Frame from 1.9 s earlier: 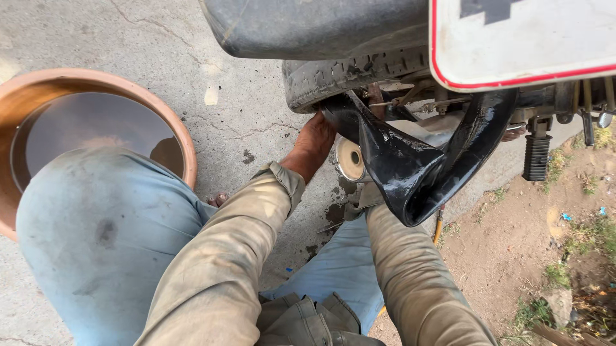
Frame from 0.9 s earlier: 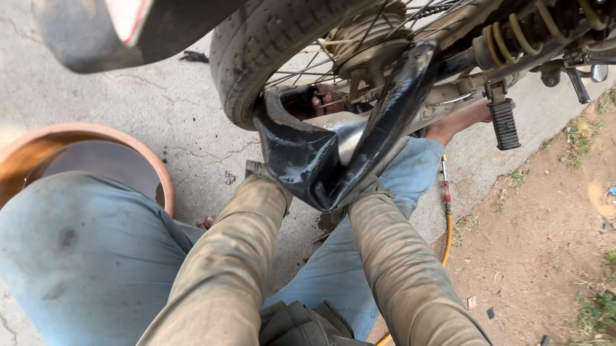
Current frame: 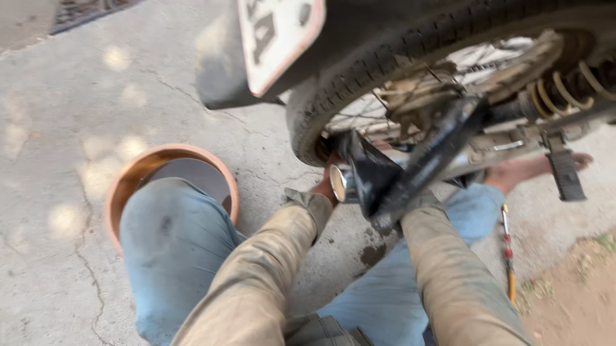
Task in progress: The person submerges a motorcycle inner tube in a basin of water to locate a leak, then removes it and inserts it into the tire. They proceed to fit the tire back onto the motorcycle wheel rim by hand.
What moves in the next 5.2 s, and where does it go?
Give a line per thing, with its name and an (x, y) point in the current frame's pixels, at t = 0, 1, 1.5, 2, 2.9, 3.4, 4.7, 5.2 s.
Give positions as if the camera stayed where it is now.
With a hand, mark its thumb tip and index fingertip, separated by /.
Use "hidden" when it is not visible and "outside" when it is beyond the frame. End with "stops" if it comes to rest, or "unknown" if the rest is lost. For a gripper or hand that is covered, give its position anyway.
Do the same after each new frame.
black rubber inner tube: (395, 173) (402, 168) (424, 104) (401, 101) (363, 108) (427, 80) (430, 90) (438, 92)
left hand: (339, 148)/(358, 147) (322, 171)/(340, 152) (316, 170)/(329, 153) (309, 168)/(325, 150) (317, 181)/(328, 160) (325, 181)/(336, 160) (319, 189)/(344, 166) (319, 183)/(335, 163)
right hand: (371, 146)/(372, 147) (365, 212)/(376, 209) (416, 118)/(412, 111) (419, 121)/(396, 109) (407, 84)/(353, 93) (366, 89)/(342, 89) (352, 150)/(344, 148) (349, 153)/(345, 149)

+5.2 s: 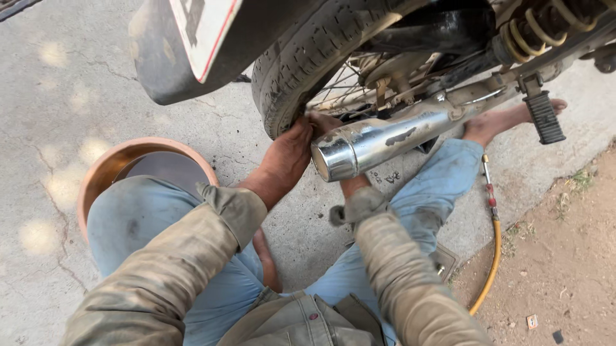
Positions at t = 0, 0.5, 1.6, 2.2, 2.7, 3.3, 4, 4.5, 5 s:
black rubber inner tube: (404, 37) (388, 38) (316, 165) (343, 118) (342, 111) (352, 100) (318, 122) (330, 113) (331, 113)
spoked motorcycle wheel with tire: (364, 50) (364, 50) (338, 67) (358, 68) (358, 68) (358, 68) (360, 68) (365, 59) (365, 59)
left hand: (292, 151)/(307, 129) (290, 124)/(295, 114) (310, 92)/(278, 42) (303, 170)/(302, 161) (315, 156)/(318, 130) (331, 145)/(330, 119) (316, 140)/(301, 152) (312, 126)/(292, 143) (314, 128)/(290, 136)
right hand: (322, 118)/(318, 114) (325, 126)/(323, 121) (365, 142)/(368, 137) (413, 131)/(419, 128) (391, 121)/(396, 115) (356, 135)/(354, 126) (341, 135)/(331, 123) (340, 132)/(331, 118) (326, 122)/(336, 101)

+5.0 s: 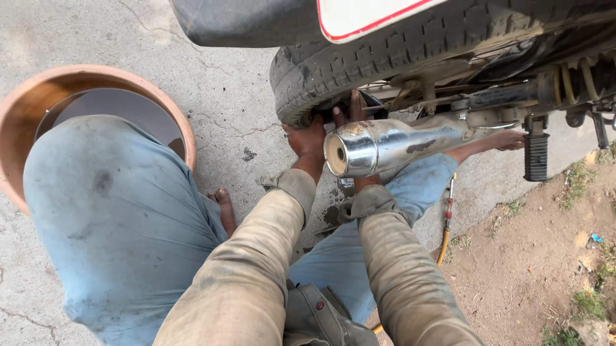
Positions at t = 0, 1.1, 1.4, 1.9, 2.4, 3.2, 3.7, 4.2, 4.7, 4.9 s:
black rubber inner tube: (342, 104) (344, 103) (327, 107) hidden hidden (367, 101) (358, 102) (358, 99) (408, 48) (440, 55)
spoked motorcycle wheel with tire: (395, 60) (393, 62) (391, 60) (395, 63) (394, 59) (415, 73) (418, 66) (417, 54) (363, 60) (385, 67)
left hand: (319, 115)/(289, 116) (316, 117)/(286, 120) (316, 118)/(285, 121) (318, 117)/(288, 118) (325, 111)/(296, 112) (286, 69)/(272, 54) (416, 88)/outside (381, 98)/(340, 24) (308, 123)/(289, 122) (313, 129)/(290, 124)
right hand: (336, 112)/(351, 93) (340, 146)/(343, 138) (327, 102)/(325, 77) (320, 127)/(313, 117) (334, 117)/(321, 96) (325, 144)/(324, 138) (400, 140)/(398, 134) (372, 126)/(377, 119) (355, 134)/(362, 125) (333, 130)/(338, 119)

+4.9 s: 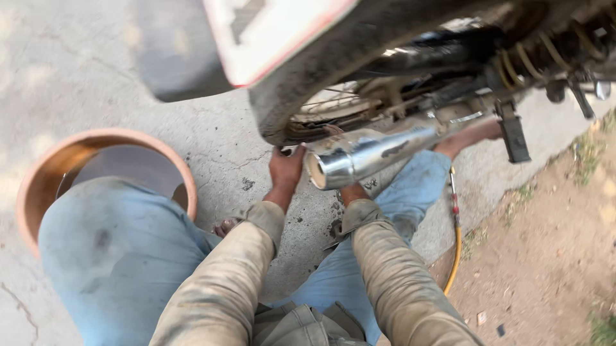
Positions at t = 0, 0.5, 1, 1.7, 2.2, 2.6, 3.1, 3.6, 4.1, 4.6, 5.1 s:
spoked motorcycle wheel with tire: (366, 77) (350, 116) (324, 119) (317, 115) (327, 115) (321, 113) (318, 111) (309, 116) (324, 107) (318, 107) (313, 105)
left hand: (304, 145)/(283, 144) (311, 139)/(295, 143) (309, 126)/(289, 144) (310, 131)/(293, 138) (313, 135)/(295, 141) (312, 135)/(294, 141) (310, 130)/(290, 142) (310, 130)/(291, 140) (310, 134)/(294, 136) (311, 136)/(295, 138) (311, 127)/(298, 129)
right hand: (325, 143)/(329, 132) (324, 132)/(325, 129) (319, 127)/(320, 124) (324, 128)/(323, 126) (319, 127)/(321, 127) (318, 122)/(324, 124) (322, 128)/(324, 127) (319, 126)/(323, 123) (366, 112)/(325, 122) (361, 103)/(324, 117) (346, 100)/(316, 110)

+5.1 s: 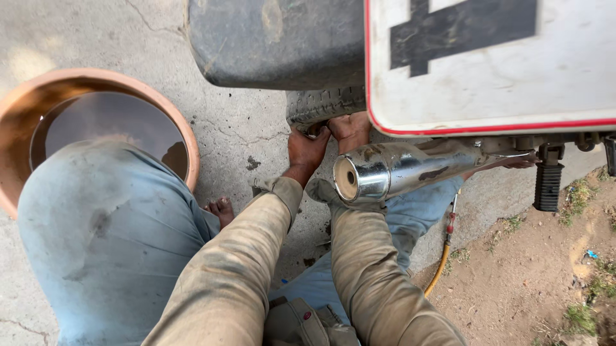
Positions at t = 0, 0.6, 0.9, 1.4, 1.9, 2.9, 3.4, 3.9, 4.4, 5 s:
spoked motorcycle wheel with tire: (335, 104) (336, 100) (336, 96) (340, 102) (338, 101) (346, 122) (366, 163) stops
left hand: (328, 129)/(312, 126) (323, 126)/(305, 120) (325, 126)/(309, 119) (324, 127)/(302, 118) (323, 127)/(304, 120) (317, 127)/(292, 122) (295, 167)/(273, 144) (344, 254)/(344, 230) (371, 272)/(369, 262) (365, 240)/(361, 233)
right hand: (368, 105)/(332, 107) (366, 99)/(332, 97) (364, 96)/(333, 95) (362, 95)/(332, 96) (374, 101)/(336, 103) (385, 146)/(367, 138) (378, 189)/(380, 186) (372, 188)/(377, 189) (374, 190)/(379, 189) (385, 172)/(379, 171)

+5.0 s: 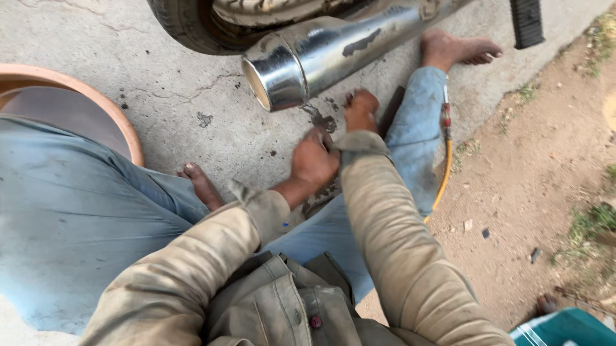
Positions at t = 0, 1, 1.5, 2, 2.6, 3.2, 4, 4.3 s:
spoked motorcycle wheel with tire: (255, 17) outside outside outside outside outside outside outside
left hand: (333, 152)/(327, 146) (214, 66)/(177, 46) (218, 39)/outside (213, 35)/outside (212, 33)/outside (212, 29)/outside (215, 29)/outside (225, 8)/outside
right hand: (362, 84)/(356, 84) (285, 16)/(290, 8) (284, 9)/(285, 14) (287, 11)/(290, 8) (287, 4)/(288, 6) (295, 2)/(291, 6) (297, 7)/(293, 11) (294, 4)/(288, 13)

